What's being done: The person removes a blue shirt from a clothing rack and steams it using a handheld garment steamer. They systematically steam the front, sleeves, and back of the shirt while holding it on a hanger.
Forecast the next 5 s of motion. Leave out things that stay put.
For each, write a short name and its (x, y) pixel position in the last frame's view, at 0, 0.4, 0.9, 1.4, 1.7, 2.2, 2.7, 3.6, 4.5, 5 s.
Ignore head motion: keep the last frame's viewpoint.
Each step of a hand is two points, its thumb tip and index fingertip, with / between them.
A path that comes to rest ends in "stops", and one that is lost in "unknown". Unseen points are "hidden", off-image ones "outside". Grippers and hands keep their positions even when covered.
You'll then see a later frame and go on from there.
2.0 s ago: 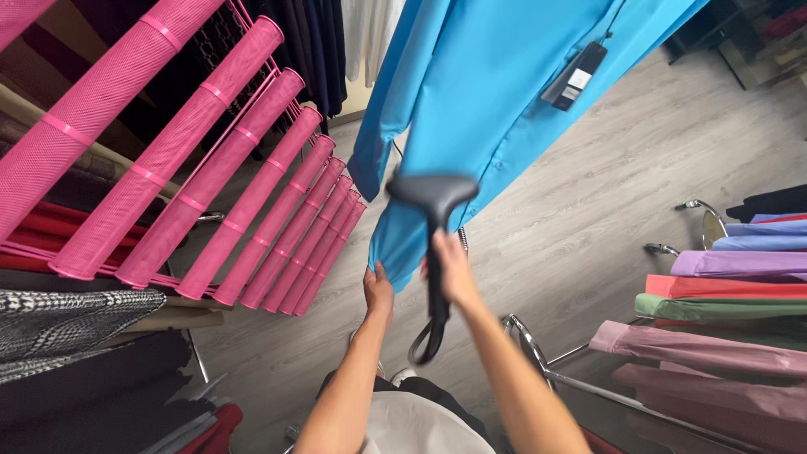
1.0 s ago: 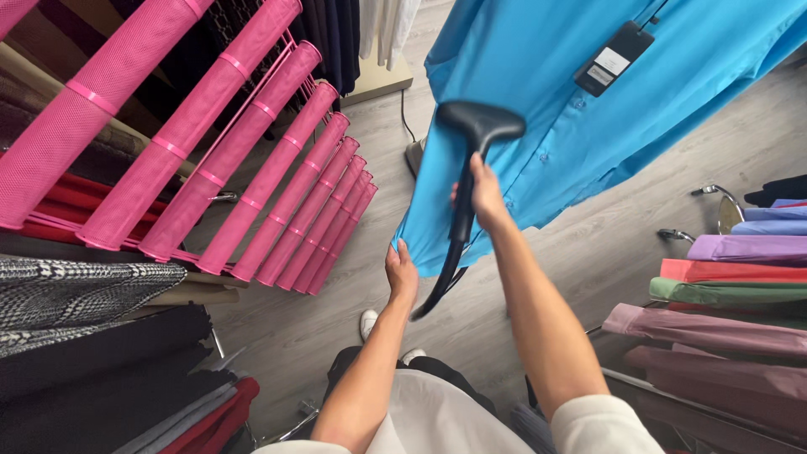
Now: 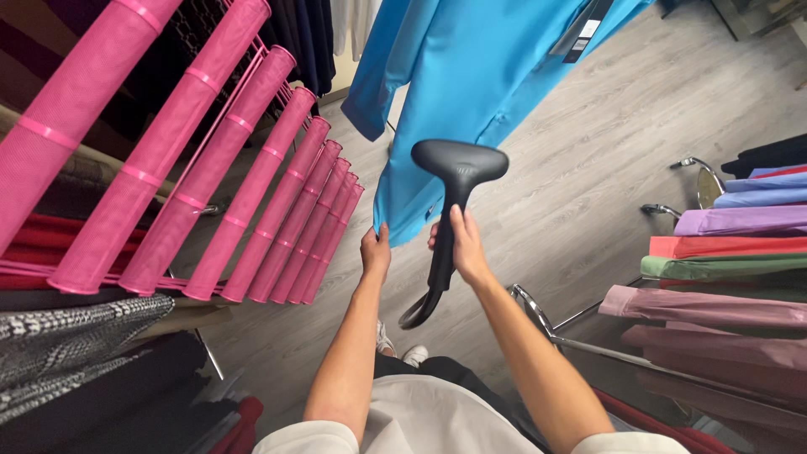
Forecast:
blue button-up shirt: (473, 69) (470, 55) (517, 44) (517, 44) (517, 44) (529, 33) (625, 44) (735, 97) (670, 191) (622, 211)
black garment steamer wand: (455, 193) (426, 161) (421, 147) (437, 182) (439, 177) (428, 190) (492, 173) (572, 166) (527, 220) (487, 308)
left hand: (380, 223)/(384, 225) (392, 202)/(394, 199) (432, 182)/(416, 192) (440, 211)/(434, 210) (449, 201)/(440, 201) (443, 206)/(439, 207) (502, 192)/(496, 194) (587, 201)/(557, 204) (528, 243)/(514, 256) (488, 333)/(481, 342)
right hand: (453, 205)/(443, 212) (414, 175)/(413, 177) (447, 168)/(421, 184) (509, 175)/(498, 172) (492, 167)/(487, 165) (502, 133)/(500, 136) (546, 201)/(541, 194) (535, 316)/(532, 320) (511, 319)/(506, 315) (496, 311)/(491, 308)

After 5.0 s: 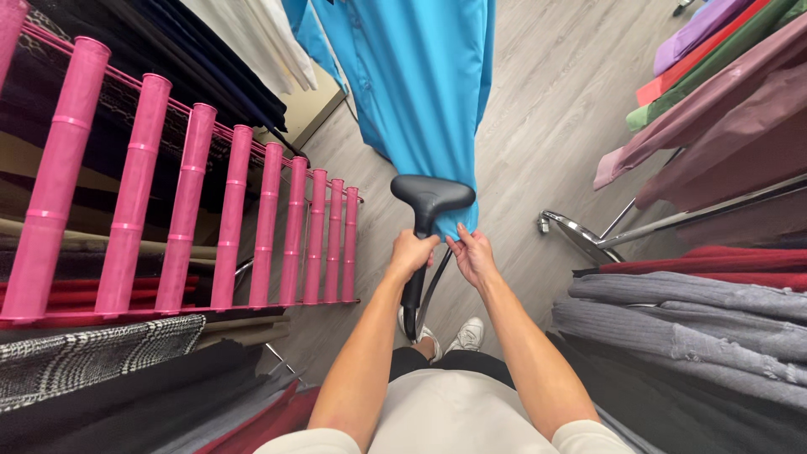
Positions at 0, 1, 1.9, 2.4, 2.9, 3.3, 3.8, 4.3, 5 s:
blue button-up shirt: (410, 69) outside (388, 37) (391, 33) (389, 44) (366, 50) (402, 65) (407, 35) (363, 27)
black garment steamer wand: (425, 219) outside (438, 150) (429, 208) outside (412, 53) (434, 184) (421, 167) (407, 23)
left hand: (435, 240)/(434, 251) outside (440, 171)/(438, 179) (432, 231)/(427, 239) outside (422, 85)/(419, 94) (437, 206)/(433, 217) (423, 189)/(416, 202) (419, 58)/(413, 62)
right hand: (459, 225)/(456, 226) (489, 217)/(490, 213) (480, 213)/(480, 210) (479, 220)/(480, 219) (468, 232)/(469, 229) (467, 229)/(468, 226) (478, 228)/(479, 228) (481, 224)/(481, 226) (462, 237)/(461, 231)

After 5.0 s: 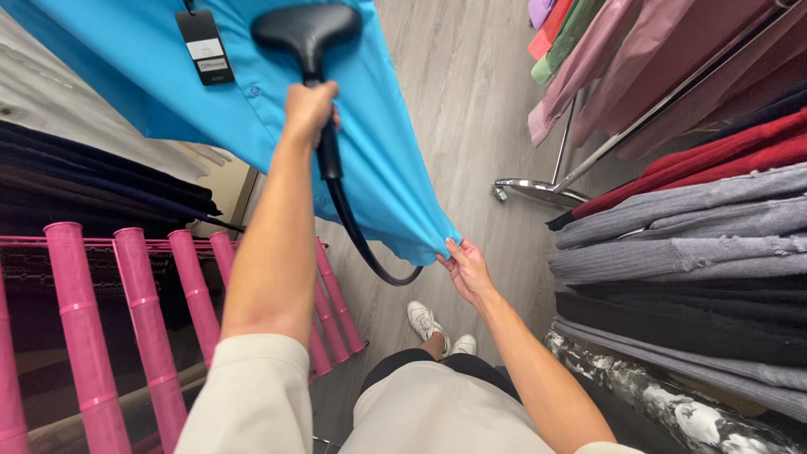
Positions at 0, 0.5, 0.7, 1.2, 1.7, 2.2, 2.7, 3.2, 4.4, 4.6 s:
blue button-up shirt: (284, 88) (326, 106) (334, 113) (328, 90) (322, 90) (306, 88) (332, 115) (343, 126) (314, 117) (322, 118)
black garment steamer wand: (311, 66) (381, 190) (395, 219) (367, 214) (262, 21) (349, 147) (392, 229) (308, 132) (380, 221) (388, 244)
left hand: (337, 94)/(332, 100) (395, 210)/(394, 219) (408, 236)/(408, 249) (386, 233)/(386, 244) (289, 25)/(282, 30) (367, 171)/(367, 177) (403, 248)/(404, 258) (337, 162)/(339, 192) (390, 240)/(388, 247) (401, 260)/(398, 270)
right hand: (448, 240)/(444, 235) (436, 233)/(436, 232) (435, 232)/(435, 232) (438, 232)/(439, 233) (435, 248)/(437, 250) (426, 243)/(425, 241) (428, 240)/(429, 240) (424, 245)/(426, 248) stops

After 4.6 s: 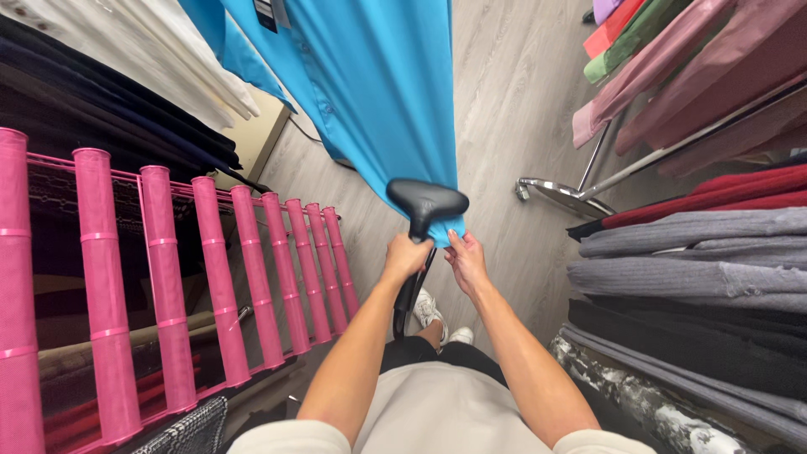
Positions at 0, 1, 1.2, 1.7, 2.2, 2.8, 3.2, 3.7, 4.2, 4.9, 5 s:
blue button-up shirt: (372, 82) (365, 59) (350, 75) (375, 83) (373, 63) (365, 54) (331, 64) (348, 73) (362, 82) (356, 49) (359, 48)
black garment steamer wand: (420, 222) (355, 5) (377, 74) (420, 196) (403, 202) outside (363, 62) (394, 176) (407, 230) outside outside
left hand: (431, 241)/(426, 250) (377, 45)/(372, 52) (395, 104)/(391, 113) (429, 217)/(424, 229) (418, 227)/(415, 241) outside (381, 92)/(377, 103) (406, 198)/(404, 208) (417, 250)/(415, 260) outside outside
right hand: (449, 230)/(450, 229) (453, 244)/(453, 244) (453, 237)/(454, 235) (451, 230)/(453, 231) (452, 235)/(454, 235) (438, 254)/(437, 254) (434, 250)/(433, 248) (436, 243)/(436, 241) (440, 242)/(441, 241) (443, 256)/(441, 256) (445, 255)/(442, 254)

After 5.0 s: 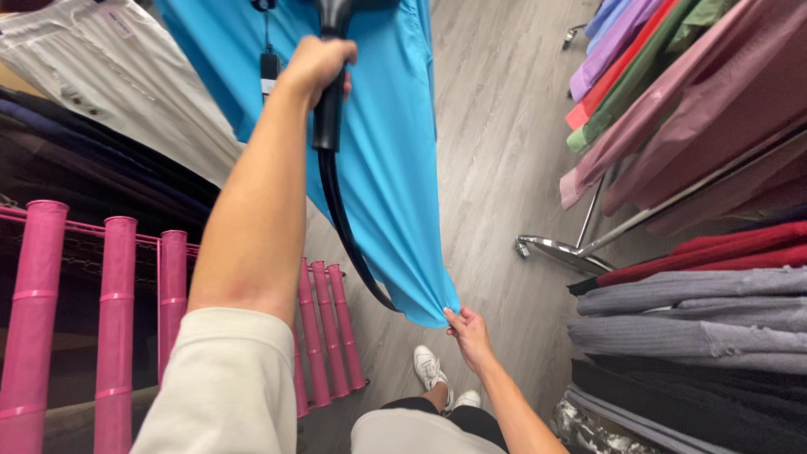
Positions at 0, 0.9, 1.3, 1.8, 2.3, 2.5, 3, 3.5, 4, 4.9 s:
blue button-up shirt: (366, 126) (368, 131) (382, 131) (378, 137) (372, 144) (349, 145) (362, 151) (380, 150) (378, 139) (338, 164)
black garment steamer wand: (334, 32) (390, 232) (409, 279) (296, 103) (366, 90) (380, 139) (408, 233) (426, 297) (328, 106) (369, 173)
left hand: (354, 58)/(345, 61) (403, 255)/(402, 258) (420, 303)/(419, 307) (327, 137)/(329, 140) (386, 117)/(381, 121) (396, 167)/(391, 174) (418, 256)/(415, 269) (435, 321)/(432, 328) (354, 138)/(351, 170) (380, 196)/(377, 207)
right hand: (446, 311)/(443, 309) (447, 292)/(448, 292) (459, 285)/(461, 287) (446, 289)/(449, 291) (454, 303)/(457, 306) (452, 303)/(454, 303) (446, 297)/(448, 297) (455, 297)/(457, 298) (447, 304)/(449, 305) (430, 311)/(431, 309)

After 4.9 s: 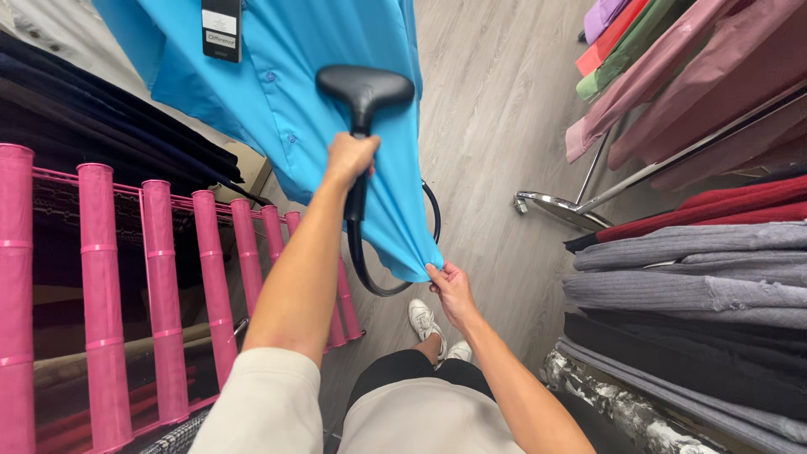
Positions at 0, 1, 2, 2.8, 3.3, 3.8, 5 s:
blue button-up shirt: (328, 107) (358, 80) (330, 85) (354, 94) (366, 62) (371, 83) (379, 97)
black garment steamer wand: (362, 116) (396, 238) (347, 73) (406, 224) (330, 143) outside (406, 220)
left hand: (375, 143)/(371, 155) (405, 259)/(402, 269) (365, 106)/(361, 114) (416, 244)/(412, 257) (355, 178)/(353, 199) outside (414, 244)/(412, 254)
right hand: (426, 265)/(427, 263) (436, 257)/(438, 256) (447, 275)/(448, 274) (445, 259)/(445, 257) (449, 260)/(450, 258) (462, 289)/(461, 290) (453, 252)/(454, 252)

